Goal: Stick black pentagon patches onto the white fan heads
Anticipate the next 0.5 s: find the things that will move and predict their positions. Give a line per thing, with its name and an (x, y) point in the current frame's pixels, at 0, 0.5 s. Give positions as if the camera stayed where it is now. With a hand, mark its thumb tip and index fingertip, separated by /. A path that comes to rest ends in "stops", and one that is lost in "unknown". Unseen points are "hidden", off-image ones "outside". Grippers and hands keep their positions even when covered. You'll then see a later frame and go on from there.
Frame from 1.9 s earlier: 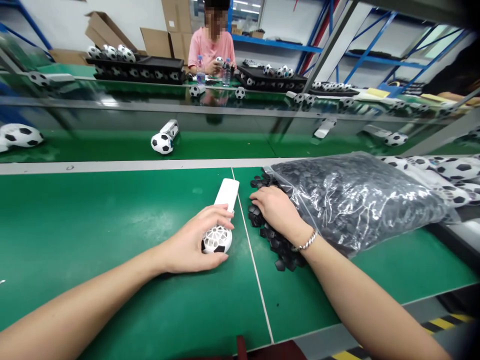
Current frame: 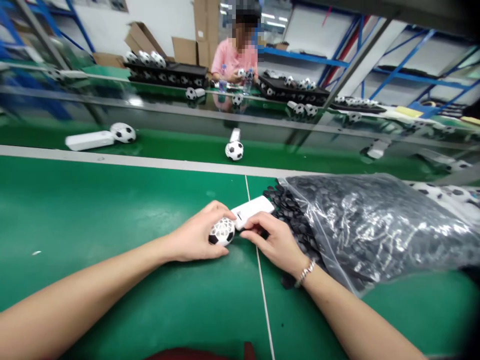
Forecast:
left hand: (226, 248)/(238, 222) (218, 260)/(237, 218)
right hand: (242, 234)/(245, 232) (252, 230)/(250, 228)

